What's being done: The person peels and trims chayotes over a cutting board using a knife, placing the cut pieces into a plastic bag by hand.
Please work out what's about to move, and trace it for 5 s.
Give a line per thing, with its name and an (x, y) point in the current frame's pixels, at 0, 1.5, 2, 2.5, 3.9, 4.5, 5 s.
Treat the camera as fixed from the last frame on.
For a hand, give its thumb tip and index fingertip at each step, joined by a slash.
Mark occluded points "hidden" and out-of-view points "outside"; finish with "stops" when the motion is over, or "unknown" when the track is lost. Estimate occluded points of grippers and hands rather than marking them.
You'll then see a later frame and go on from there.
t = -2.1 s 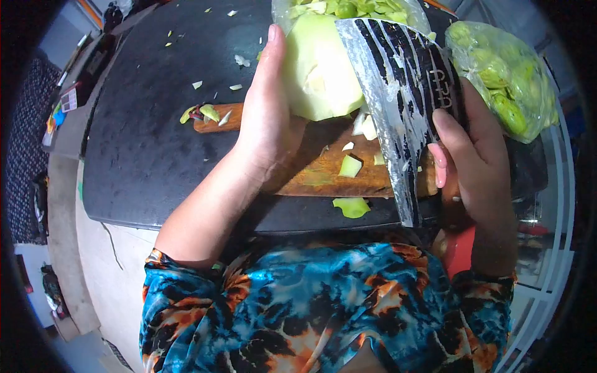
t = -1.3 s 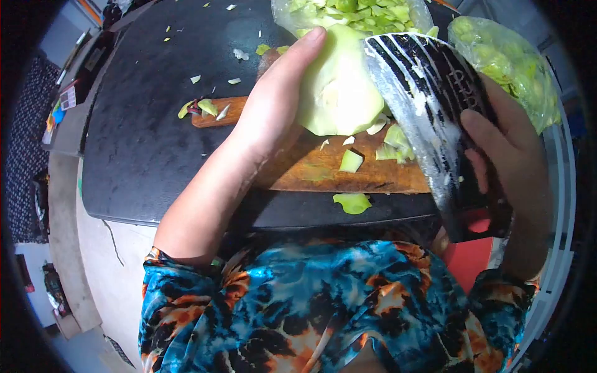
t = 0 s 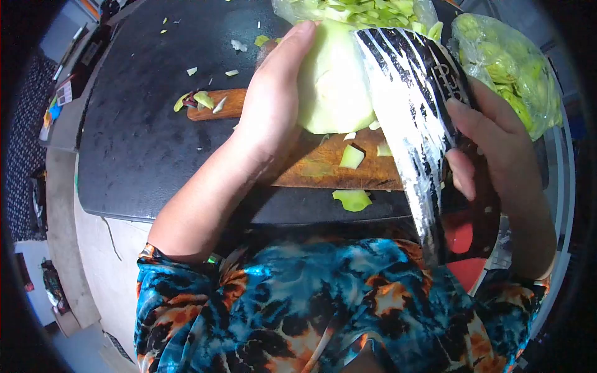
black striped cleaver with wooden handle: (420, 121) (430, 136) (409, 126) (380, 119) (395, 114) (473, 79) (374, 125)
peeled chayote half: (336, 79) (338, 90) (332, 82) (320, 73) (323, 72) (280, 50) (410, 31)
left hand: (308, 23)/(337, 29) (322, 28)/(350, 37) (305, 30)/(329, 31) (295, 28)/(327, 31) (312, 16)/(346, 33) (244, 29)/(279, 22) outside
right hand: (452, 104)/(432, 90) (464, 125)/(453, 98) (437, 115)/(418, 107) (399, 102)/(382, 95) (433, 86)/(409, 59) (503, 65)/(488, 39) (437, 31)/(389, 20)

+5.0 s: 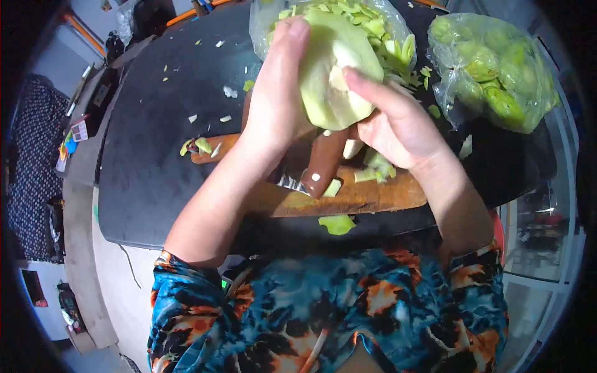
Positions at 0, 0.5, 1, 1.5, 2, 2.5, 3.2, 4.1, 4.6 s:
black striped cleaver with wooden handle: (315, 163) (302, 93) (290, 36) (342, 70) (343, 76) (350, 71) (350, 81) (367, 80) (373, 86)
peeled chayote half: (340, 71) (366, 70) (401, 71) (414, 84) (409, 93) (406, 93) (414, 98) (431, 98) (442, 100)
left hand: (295, 29)/(318, 23) (343, 109)/(333, 61) (235, 45)/(261, 54) (319, 57)/(300, 60) (312, 75)/(294, 54) (310, 64)/(298, 37) (329, 69)/(311, 60) (350, 74)/(327, 70) (359, 78)/(339, 76)
right hand: (356, 65)/(323, 64) (376, 75)/(356, 72) (437, 71)/(397, 61) (449, 80)/(400, 62) (426, 87)/(403, 59) (430, 77)/(397, 57) (437, 82)/(410, 58) (462, 89)/(431, 63) (480, 97)/(451, 58)

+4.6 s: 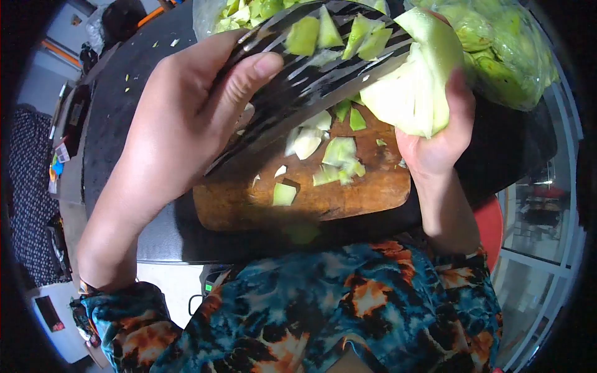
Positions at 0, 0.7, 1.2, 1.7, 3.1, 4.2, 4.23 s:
black striped cleaver with wooden handle: (303, 75) (323, 76) (344, 75) (332, 86) (220, 109) stops
peeled chayote half: (416, 78) (429, 80) (449, 70) (427, 51) (390, 60) (362, 74) (362, 75)
left hand: (274, 69)/(261, 68) (300, 67)/(285, 72) (326, 54)/(308, 74) (325, 37)/(314, 65) (268, 262)/(291, 243) (296, 269)/(303, 254) (295, 270)/(304, 255)
right hand: (474, 74)/(427, 20) (486, 85)/(451, 44) (519, 77)/(472, 23) (472, 44)/(437, 13) (402, 42)/(392, 34) (381, 52)/(371, 34) (383, 52)/(371, 35)

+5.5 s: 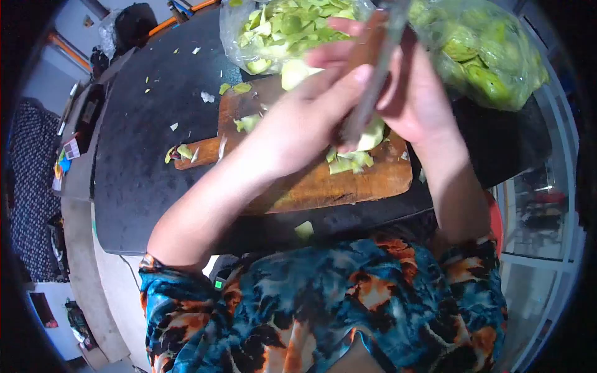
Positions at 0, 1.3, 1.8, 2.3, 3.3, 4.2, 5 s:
black striped cleaver with wooden handle: (375, 70) (439, 147) (449, 163) (435, 138) (375, 135) (361, 122) (339, 136)
peeled chayote half: (369, 132) (378, 120) (387, 129) (362, 101) (306, 106) stops
left hand: (368, 67)/(364, 108) (370, 155)/(373, 89) (390, 139)/(383, 94) (378, 111)/(364, 87) (269, 75)/(307, 75) (268, 72)/(298, 76) (264, 78)/(299, 76)
right hand: (399, 21)/(333, 32) (460, 137)/(459, 131) (469, 160)/(466, 154) (460, 144)/(451, 125) (401, 136)/(401, 111) (377, 109)/(373, 91) (346, 119)/(337, 115)

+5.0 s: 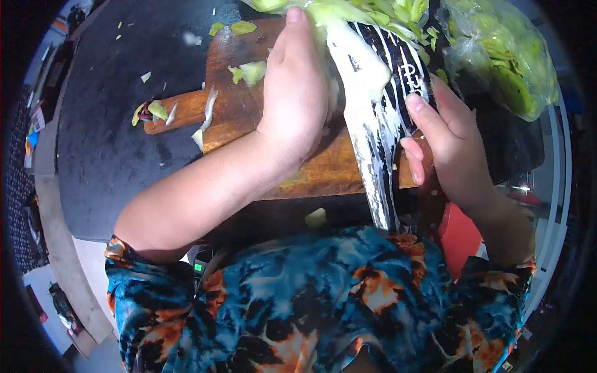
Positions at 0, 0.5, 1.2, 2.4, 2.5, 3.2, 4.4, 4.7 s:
black striped cleaver with wooden handle: (390, 112) (456, 80) (426, 103) (388, 109) (409, 98) (378, 105) (410, 44) (396, 69)
peeled chayote half: (350, 61) (351, 46) (344, 52) (331, 50) (336, 49) (326, 46) (332, 22) (333, 33)
left hand: (299, 12)/(341, 22) outside/(349, 12) (304, 1)/(341, 17) (281, 6)/(321, 16) (290, 4)/(324, 17) (268, 12)/(312, 17) (322, 45)/outside (339, 43)/outside
right hand: (413, 97)/(391, 84) (479, 85)/(473, 60) (452, 99)/(440, 80) (409, 92)/(394, 77) (426, 78)/(412, 73) (402, 79)/(387, 72) (441, 94)/(446, 58) (404, 84)/(407, 42)

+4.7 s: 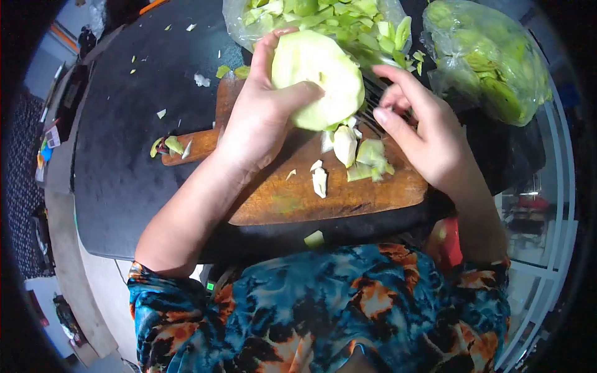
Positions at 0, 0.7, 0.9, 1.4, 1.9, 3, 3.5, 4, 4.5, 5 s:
black striped cleaver with wooden handle: (375, 104) (375, 104) (375, 104) (375, 104) (375, 104) (392, 156) (408, 154) (419, 144) (395, 135) (381, 131)
peeled chayote half: (317, 79) (338, 105) (341, 108) (370, 109) (330, 91) (315, 125) (312, 123) (330, 133) (327, 138) (326, 141)
thin pale chayote slice: hidden (328, 63) (292, 27) (320, 54) hidden hidden hidden hidden hidden hidden
left hand: (321, 89)/(298, 32) (325, 69)/(324, 54) (322, 59)/(302, 62) (292, 82)/(276, 56) (321, 84)/(321, 70) (306, 130)/(292, 88) (304, 122)/(302, 90) (312, 135)/(327, 104) (326, 161)/(332, 109) (290, 126)/(329, 105)
right hand: (383, 117)/(384, 77) (346, 114)/(334, 98) (356, 108)/(341, 88) (379, 109)/(366, 90) (404, 112)/(405, 81) (424, 215)/(416, 174) (452, 214)/(447, 183) (468, 168)/(458, 128) (441, 154)/(451, 131) (428, 147)/(437, 133)

